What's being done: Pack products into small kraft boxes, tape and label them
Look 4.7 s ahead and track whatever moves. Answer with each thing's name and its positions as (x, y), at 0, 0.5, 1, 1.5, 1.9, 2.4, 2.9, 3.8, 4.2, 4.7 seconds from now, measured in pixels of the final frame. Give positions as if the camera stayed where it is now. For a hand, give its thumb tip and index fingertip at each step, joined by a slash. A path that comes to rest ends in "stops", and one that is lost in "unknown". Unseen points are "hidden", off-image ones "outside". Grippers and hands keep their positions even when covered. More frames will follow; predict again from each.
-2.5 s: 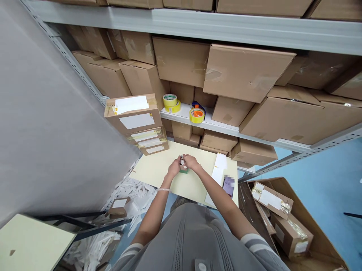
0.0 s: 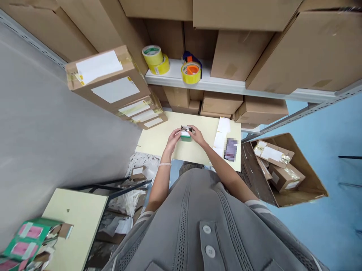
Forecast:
small green product box: (186, 135) (186, 134) (186, 134) (186, 134) (186, 134) (184, 133) (178, 124) stops
left hand: (181, 133)/(181, 130) (180, 134)/(182, 136) (181, 133)/(183, 133) (181, 132)/(182, 129) (180, 134)/(183, 132) (182, 129)/(180, 127) (175, 118)/(172, 116) (139, 146)/(138, 143) (76, 223)/(73, 220) outside
right hand: (189, 132)/(187, 126) (188, 132)/(187, 128) (188, 131)/(187, 127) (187, 130)/(186, 127) (188, 130)/(189, 127) (185, 128)/(185, 125) (179, 118)/(180, 115) (189, 122)/(192, 117) (148, 145)/(152, 134) (87, 188)/(96, 169)

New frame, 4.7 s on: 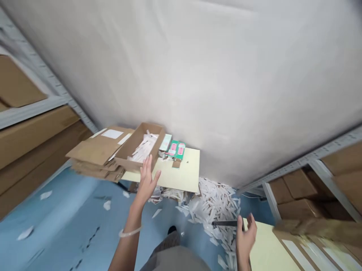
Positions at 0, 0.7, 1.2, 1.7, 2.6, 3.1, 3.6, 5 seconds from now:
small kraft shipping box: (105, 143) (105, 143) (105, 143) (102, 146) (113, 140) (169, 208) outside outside
left hand: (159, 173)/(151, 159) (25, 191)/outside (53, 159)/(53, 160) (64, 154)/(67, 152) (44, 155)/(63, 154) (98, 248)/(119, 233) outside outside
right hand: (241, 220)/(250, 215) (112, 148)/(114, 141) (79, 158)/(83, 151) (82, 168)/(89, 155) (88, 180)/(101, 160) outside/(152, 268) outside outside

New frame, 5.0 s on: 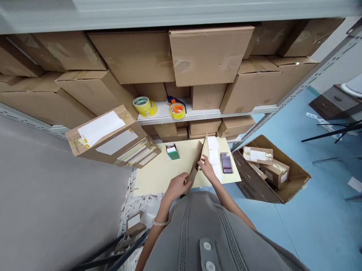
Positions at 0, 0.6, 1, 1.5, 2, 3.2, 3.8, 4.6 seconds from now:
small kraft shipping box: (198, 162) (191, 162) (194, 162) (203, 166) (193, 166) stops
left hand: (190, 182)/(189, 183) (186, 165)/(185, 170) (180, 162)/(179, 169) (190, 174)/(191, 182) (192, 179)/(198, 185) (184, 185)/(180, 175) (180, 183)/(181, 176) (176, 176)/(173, 177)
right hand: (199, 162)/(201, 155) (201, 164)/(198, 162) (212, 163)/(209, 161) (220, 157)/(218, 154) (203, 150)/(199, 150) (199, 150)/(199, 147) (210, 161)/(199, 146) (203, 159)/(200, 151)

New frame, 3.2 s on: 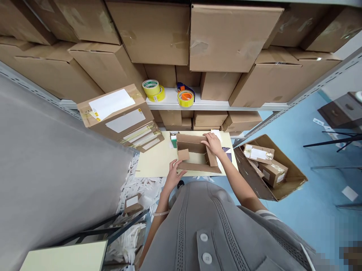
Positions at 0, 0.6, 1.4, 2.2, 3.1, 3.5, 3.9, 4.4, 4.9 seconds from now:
small kraft shipping box: (196, 154) (197, 154) (195, 156) (192, 157) (191, 156) (189, 155) (189, 154) (190, 154) (190, 161)
left hand: (185, 170)/(182, 161) (181, 168)/(183, 162) (178, 161)/(175, 162) (179, 160)/(174, 153) (181, 160)/(177, 152) (179, 160)/(174, 152) (179, 158)/(175, 150) (178, 156)/(175, 149) (179, 162)/(176, 155)
right hand: (203, 140)/(203, 136) (212, 151)/(203, 136) (205, 148)/(204, 141) (203, 159)/(203, 149) (204, 161)/(206, 150) (202, 158)/(204, 149) (201, 155)/(203, 146) (201, 153)/(203, 145) (200, 161)/(203, 151)

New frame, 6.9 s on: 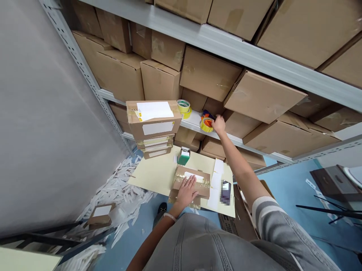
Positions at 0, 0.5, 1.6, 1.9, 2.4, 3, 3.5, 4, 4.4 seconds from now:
blue and orange tape dispenser: (208, 122) (207, 122) (206, 177) (205, 178) (204, 179) (199, 178) (195, 178) stops
left hand: (198, 192)/(197, 178) (197, 192)/(197, 178) (199, 192)/(197, 180) (194, 181)/(197, 178) (195, 174)/(197, 177) (179, 170)/(177, 174) (175, 174)/(171, 179) (178, 177)/(177, 181) unknown
right hand: (212, 121)/(214, 118) (211, 125)/(213, 123) (214, 186)/(211, 174) (214, 186)/(210, 175) (214, 188)/(210, 176) (211, 183)/(204, 173) (208, 182)/(201, 173) stops

